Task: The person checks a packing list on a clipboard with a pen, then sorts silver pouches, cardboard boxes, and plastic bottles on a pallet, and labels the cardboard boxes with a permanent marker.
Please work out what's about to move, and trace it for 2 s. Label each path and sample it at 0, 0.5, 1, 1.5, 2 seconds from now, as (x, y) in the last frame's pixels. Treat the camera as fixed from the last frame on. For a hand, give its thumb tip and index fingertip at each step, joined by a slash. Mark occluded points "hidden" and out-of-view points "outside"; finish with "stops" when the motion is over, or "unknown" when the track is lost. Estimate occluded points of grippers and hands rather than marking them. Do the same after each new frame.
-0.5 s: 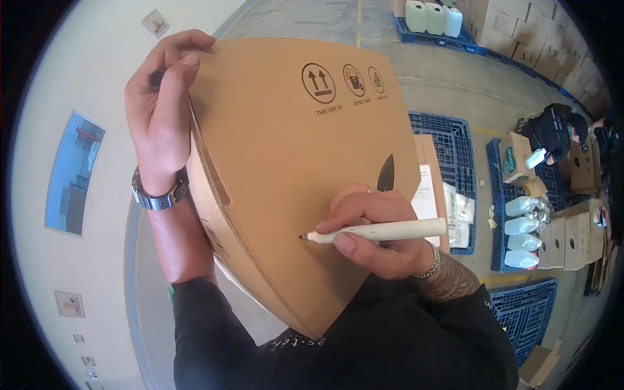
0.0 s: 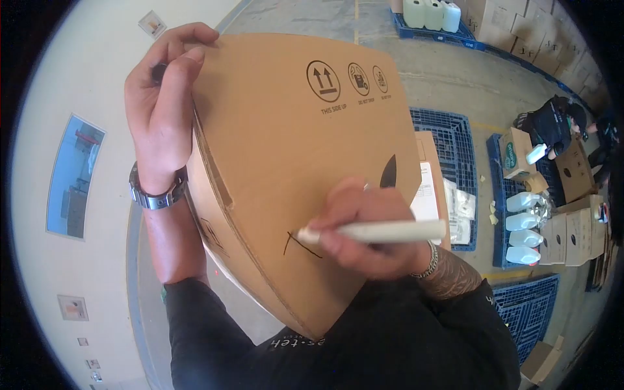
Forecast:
white permanent marker: (372, 232) (385, 211) (387, 195) (402, 182) (390, 269)
black marker cap: (158, 72) (155, 76) (154, 78) (147, 80) hidden
left hand: (192, 52)/(181, 82) (187, 57)/(179, 84) (186, 60)/(178, 86) (178, 63)/(195, 57) (140, 79)/(159, 56)
right hand: (329, 247)/(328, 240) (344, 219)/(346, 220) (348, 200)/(353, 206) (365, 192)/(358, 195) (358, 281)/(348, 269)

